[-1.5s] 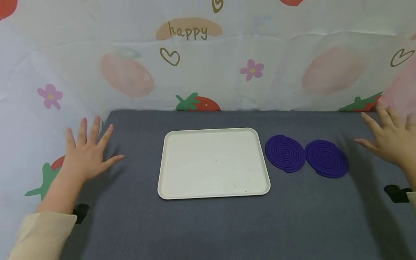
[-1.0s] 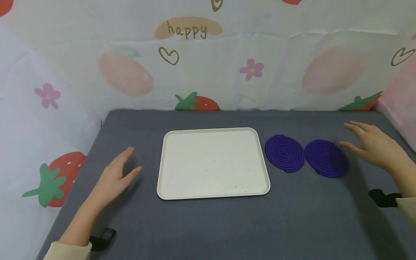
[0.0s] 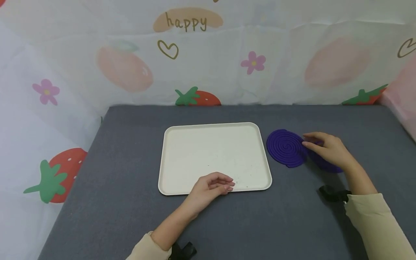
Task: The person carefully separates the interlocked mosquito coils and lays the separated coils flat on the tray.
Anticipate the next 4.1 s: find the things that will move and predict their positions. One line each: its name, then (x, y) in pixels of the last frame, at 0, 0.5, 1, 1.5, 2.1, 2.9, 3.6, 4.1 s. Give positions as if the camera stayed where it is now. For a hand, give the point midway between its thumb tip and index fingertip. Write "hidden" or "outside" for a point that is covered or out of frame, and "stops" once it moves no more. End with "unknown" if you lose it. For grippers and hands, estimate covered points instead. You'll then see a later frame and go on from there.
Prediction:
purple interlocked mosquito coils: (287, 148) (287, 148) (287, 148) (292, 147) (298, 141) (261, 145) (228, 147) (222, 151)
left hand: (228, 180) (272, 179) (279, 166) (278, 166) (276, 162) (250, 148) (217, 149) (215, 151)
right hand: (295, 138) (295, 136) (294, 136) (298, 135) (303, 130) (269, 135) (232, 143) (225, 146)

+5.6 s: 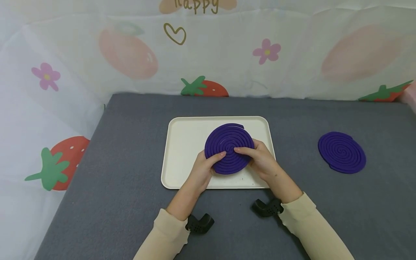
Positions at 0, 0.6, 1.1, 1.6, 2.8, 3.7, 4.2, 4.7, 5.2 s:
purple interlocked mosquito coils: (229, 149) (230, 151) (231, 152) (234, 150) (238, 155) (234, 151) stops
left hand: (221, 147) (220, 146) (221, 147) (224, 148) (227, 156) stops
right hand: (231, 145) (231, 148) (232, 148) (235, 143) (237, 146) (240, 143) (239, 146) (239, 146) (242, 144)

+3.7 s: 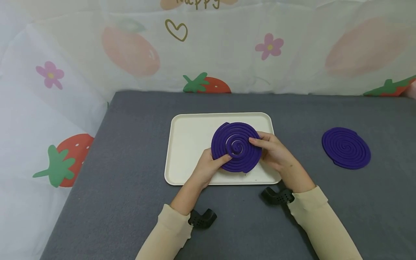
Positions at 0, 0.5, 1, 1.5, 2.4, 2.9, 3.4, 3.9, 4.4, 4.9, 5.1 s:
purple interlocked mosquito coils: (237, 147) (235, 147) (234, 147) (237, 147) (238, 146) (243, 142) (244, 143) stops
right hand: (242, 139) (242, 142) (241, 142) (245, 140) (248, 139) (253, 135) stops

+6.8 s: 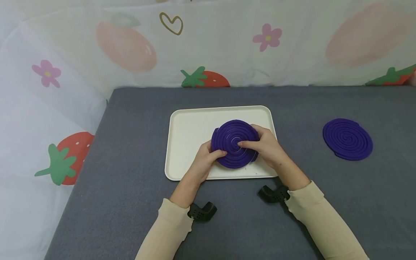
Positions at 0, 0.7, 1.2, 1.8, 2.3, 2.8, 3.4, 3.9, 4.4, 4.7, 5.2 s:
right hand: (234, 137) (234, 136) (243, 131) (243, 133) (246, 132) (244, 132) (245, 132) (244, 134) (244, 139) (242, 139) (240, 140)

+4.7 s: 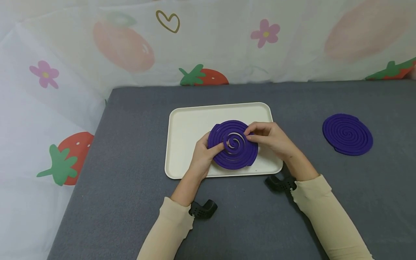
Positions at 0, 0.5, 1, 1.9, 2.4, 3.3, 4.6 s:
purple interlocked mosquito coils: (233, 144) (233, 145) (238, 141) (235, 139) (237, 138) (235, 138) (232, 135)
left hand: (222, 136) (223, 137) (222, 138) (218, 135) (220, 134) (220, 136) (213, 131)
right hand: (241, 136) (239, 137) (244, 133) (242, 135) (244, 133) (242, 133) (239, 126)

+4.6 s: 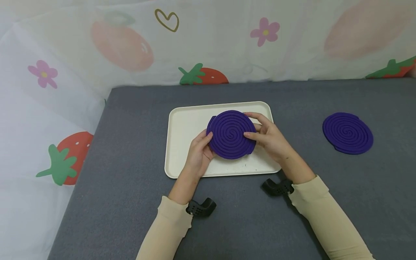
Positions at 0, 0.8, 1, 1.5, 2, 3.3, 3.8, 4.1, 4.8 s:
left hand: (212, 130) (220, 135) (220, 136) (222, 137) stops
right hand: (239, 125) (235, 135) stops

